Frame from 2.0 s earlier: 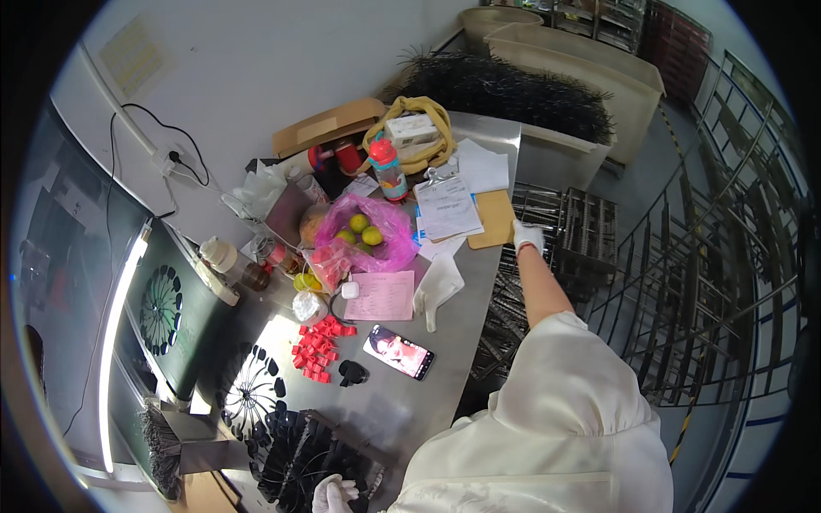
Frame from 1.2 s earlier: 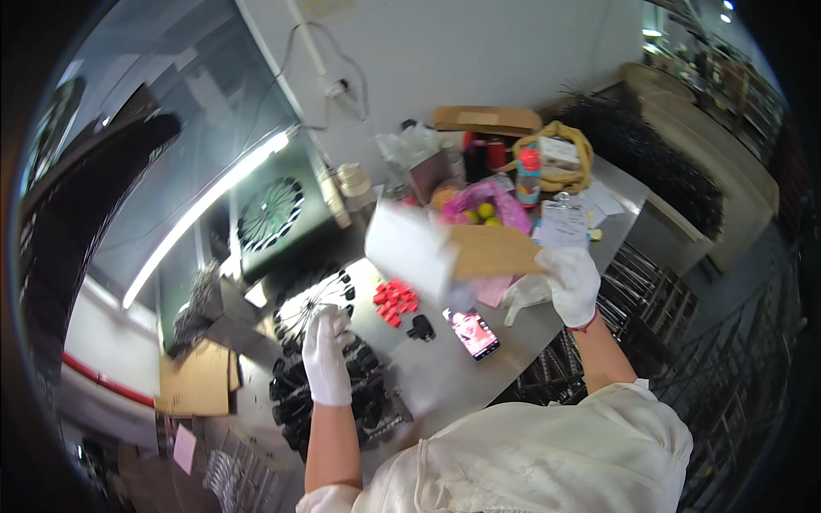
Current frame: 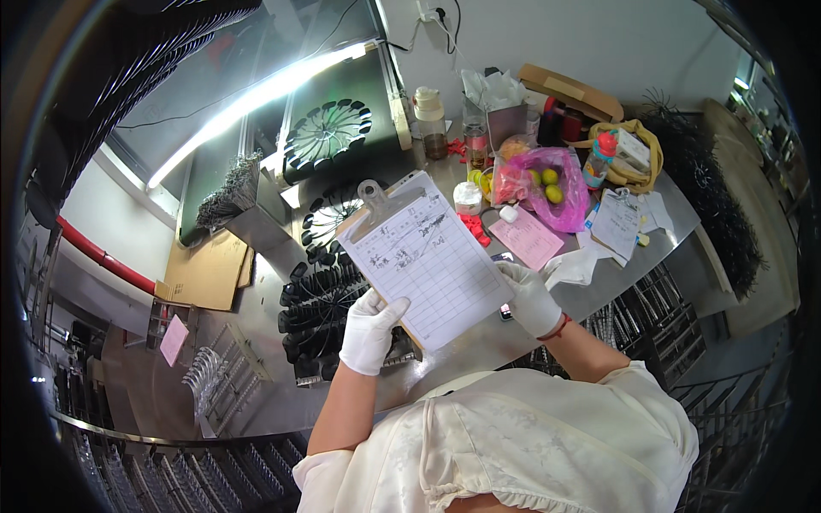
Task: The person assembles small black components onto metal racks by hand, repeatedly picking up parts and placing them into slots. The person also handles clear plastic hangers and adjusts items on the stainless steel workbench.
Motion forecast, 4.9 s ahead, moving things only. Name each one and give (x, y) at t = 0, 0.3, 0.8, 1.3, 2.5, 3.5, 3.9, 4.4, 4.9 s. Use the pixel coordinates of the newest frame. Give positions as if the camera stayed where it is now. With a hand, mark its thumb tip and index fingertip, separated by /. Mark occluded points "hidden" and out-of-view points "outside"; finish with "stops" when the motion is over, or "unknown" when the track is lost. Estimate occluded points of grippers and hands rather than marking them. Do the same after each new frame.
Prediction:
wooden clipboard with paper forms: (423, 262) (425, 265) (432, 273) (469, 239) (629, 216) stops
black radial plastic sprue: (327, 133) (327, 133) (327, 133) (327, 133) (327, 133) (333, 196) (354, 230) (329, 191) (229, 312)
black radial plastic sprue: (339, 226) (339, 226) (339, 226) (339, 226) (353, 227) (345, 239) (357, 236) (329, 201) (247, 311)
left hand: (404, 302)/(405, 283) (407, 301)/(407, 281) (406, 284)/(411, 275) (446, 325)/(449, 322) (308, 348)/(314, 343) (310, 383)/(306, 367) (301, 426)/(293, 412) (304, 390)/(302, 376) (259, 327)/(254, 286)
right hand: (493, 270)/(478, 274) (486, 286)/(477, 284) (488, 302)/(480, 296) (507, 271)/(499, 264) (404, 208)/(404, 205) (357, 202)/(361, 197) (372, 229)/(375, 231) (359, 200)/(366, 196) (285, 336)/(284, 324)

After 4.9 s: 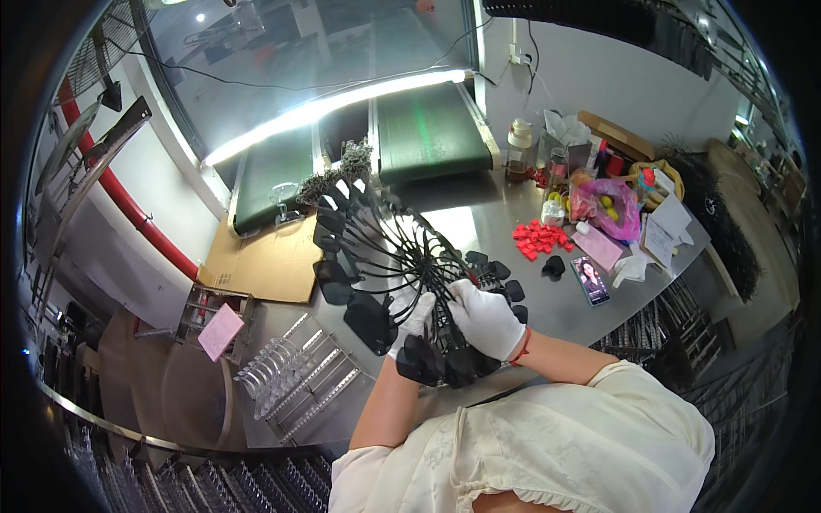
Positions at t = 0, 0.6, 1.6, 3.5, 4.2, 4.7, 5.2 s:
black radial plastic sprue: (421, 267) (370, 350) (392, 310) (444, 389) (485, 276) (441, 294) (428, 327)
black radial plastic sprue: (423, 273) (359, 356) (386, 315) (427, 392) (476, 278) (435, 297) (425, 330)
black radial plastic sprue: (472, 308) (472, 308) (397, 321) (454, 399) (491, 285) (450, 304) (426, 336)
small black plastic part: hidden hidden hidden hidden hidden (576, 265) (548, 300)
left hand: (430, 293)/(409, 257) (358, 365)/(348, 323) (380, 346)/(371, 319) (456, 364)/(451, 308) (499, 295)/(490, 268) (427, 286)/(446, 291) (419, 348)/(429, 275)
right hand: (450, 305)/(452, 292) (410, 380)/(402, 368) (442, 327)/(430, 294) (470, 297)/(452, 253) (498, 273)/(491, 244) (545, 262)/(536, 243) (549, 336)/(534, 337)

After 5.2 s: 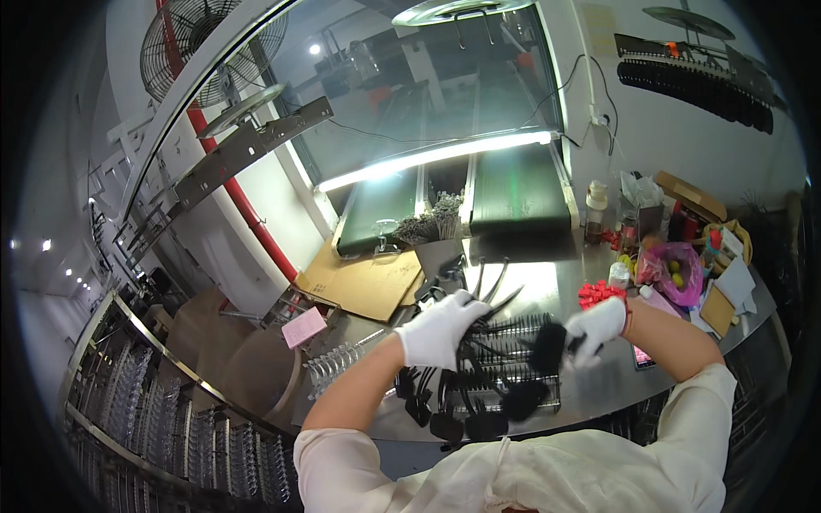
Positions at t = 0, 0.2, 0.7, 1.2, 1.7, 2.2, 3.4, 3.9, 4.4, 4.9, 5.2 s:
black radial plastic sprue: (468, 344) (434, 321) (456, 322) (490, 340) (444, 293) (525, 292) (567, 314) (596, 326) (626, 341) (638, 312) (622, 319)
black radial plastic sprue: (468, 349) (436, 324) (455, 326) (490, 343) (447, 298) (524, 295) (562, 315) (593, 326) (624, 342) (637, 315) (621, 321)
black radial plastic sprue: (468, 354) (440, 327) (455, 330) (490, 348) (450, 305) (523, 299) (556, 316) (588, 327) (620, 343) (636, 317) (621, 323)
small black plastic part: (575, 344) (559, 308) (557, 327) (582, 352) (596, 366) (610, 365) stops
left hand: (463, 365)/(483, 308) (450, 334)/(466, 314) (451, 324)/(452, 271) (485, 370)/(512, 349) (436, 278)/(420, 247) (479, 333)/(477, 270) (550, 302)/(553, 289) (585, 296)/(574, 279) (617, 345)/(615, 268) (632, 338)/(657, 285) (620, 349)/(644, 285)
right hand: (574, 378)/(561, 378) (552, 308)/(543, 295) (555, 359)/(548, 356) (503, 301)/(500, 281) (595, 373)/(596, 363) (527, 325)/(534, 288) (523, 351)/(522, 333) (553, 358)/(549, 351) (587, 361)/(574, 362) (604, 364)/(589, 367) (592, 379)/(581, 382)

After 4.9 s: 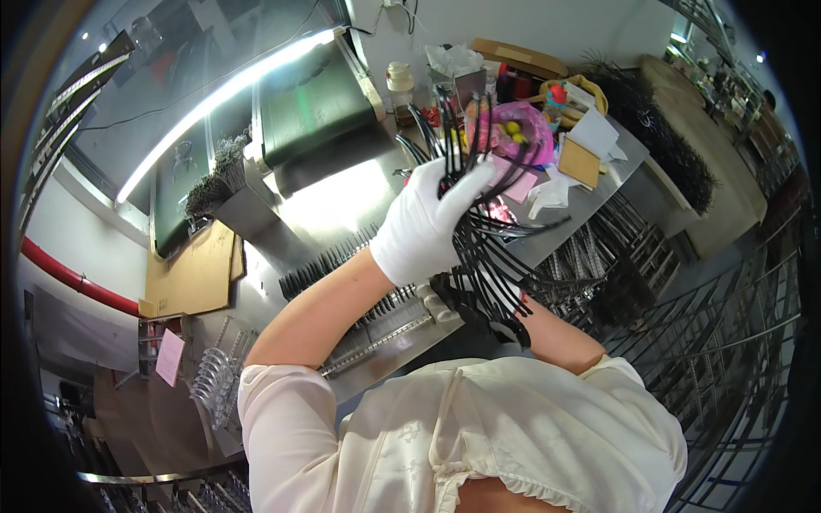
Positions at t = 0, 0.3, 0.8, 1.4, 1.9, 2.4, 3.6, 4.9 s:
black radial plastic sprue: (468, 205) (451, 216) (464, 226) (477, 236) (691, 80) hidden hidden hidden
black radial plastic sprue: (468, 209) (451, 218) (464, 228) (474, 238) (689, 82) hidden hidden hidden
black radial plastic sprue: (468, 213) (451, 221) (464, 231) (471, 240) (688, 84) hidden hidden hidden
stack of black plastic lenses: hidden hidden hidden (464, 325) (506, 323) (497, 281) (350, 389) hidden
left hand: (474, 233)/(487, 163) (465, 247)/(470, 163) (459, 238)/(503, 192) (469, 265)/(477, 189) (641, 118)/(627, 88) (467, 290)/(474, 314) (359, 394)/(371, 379) (323, 377)/(323, 377)
right hand: (455, 263)/(438, 274) (449, 283)/(436, 292) (434, 313)/(423, 289) (452, 344)/(449, 308) (498, 308)/(487, 300) (486, 293)/(488, 274) (355, 403)/(330, 374) (338, 385)/(327, 372)

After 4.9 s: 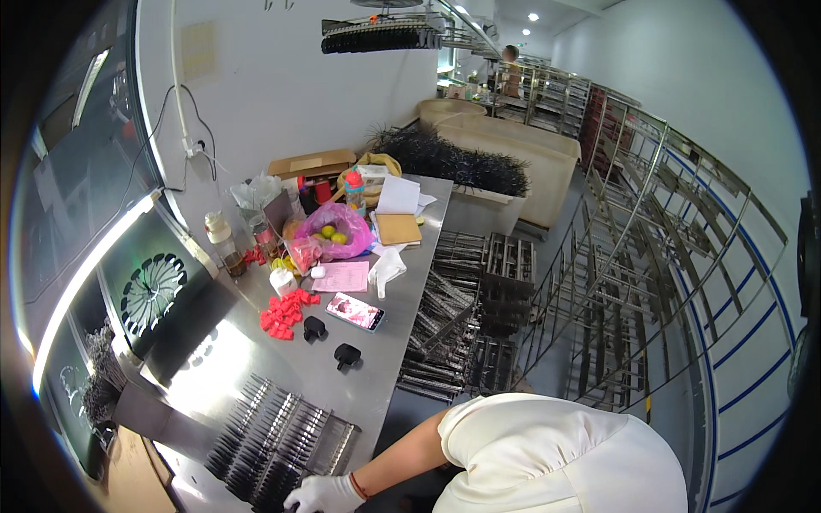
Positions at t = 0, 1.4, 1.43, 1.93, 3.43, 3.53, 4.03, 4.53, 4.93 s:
slotted metal rack with black parts: (282, 446) (282, 446) (282, 446) (282, 446) (282, 446) (282, 446) (280, 451) (261, 453) (274, 447)
stack of black plastic lenses: hidden outside outside (386, 506) (345, 423) (346, 424) hidden hidden hidden
left hand: outside outside outside (406, 496)/(408, 486) outside outside (364, 473)/(322, 458) (325, 437)/(280, 416) (296, 500)/(247, 474)
right hand: outside (351, 488)/(313, 479) (351, 489)/(312, 480) outside/(363, 512) (364, 432)/(335, 423) (368, 432)/(334, 424) (365, 429)/(341, 400) (339, 431)/(343, 425) (358, 440)/(363, 435)

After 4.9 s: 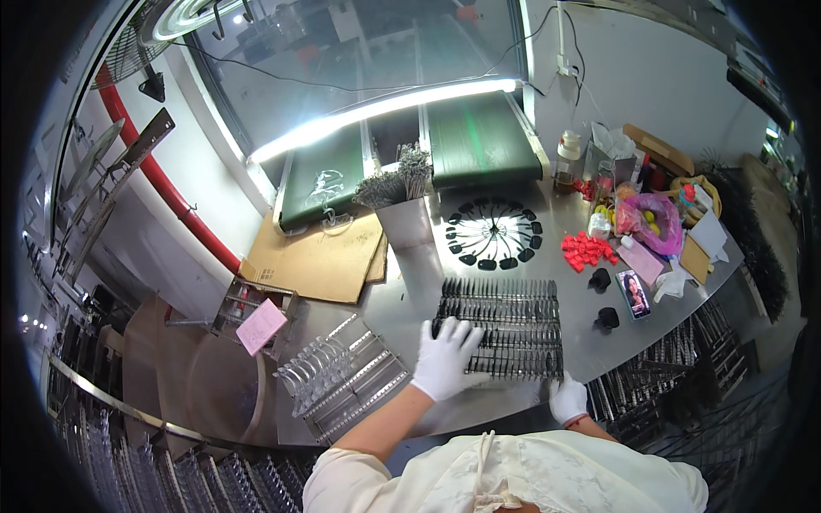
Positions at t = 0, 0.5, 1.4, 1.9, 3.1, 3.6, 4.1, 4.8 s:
slotted metal rack with black parts: (498, 330) (510, 333) (510, 326) (519, 327) (505, 320) (498, 329) (489, 335) (508, 313)
clear curved plastic piece: (336, 222) (340, 204) (371, 341) (340, 328) (329, 344) stops
small red clip: hidden hidden hidden hidden hidden hidden (579, 260) (570, 348)
left hand: (485, 376)/(476, 330) (353, 201)/(347, 201) (376, 335)/(382, 338) (360, 319)/(369, 325) (409, 343)/(419, 349) (423, 367)/(428, 373) (431, 381)/(429, 378) (446, 365)/(445, 363)
right hand: (554, 379)/(559, 378) (559, 388)/(565, 388) (568, 372)/(573, 365) (581, 365)/(584, 357) (564, 359)/(569, 357) (560, 375)/(563, 373) (571, 268)/(572, 270) (565, 348)/(567, 341)

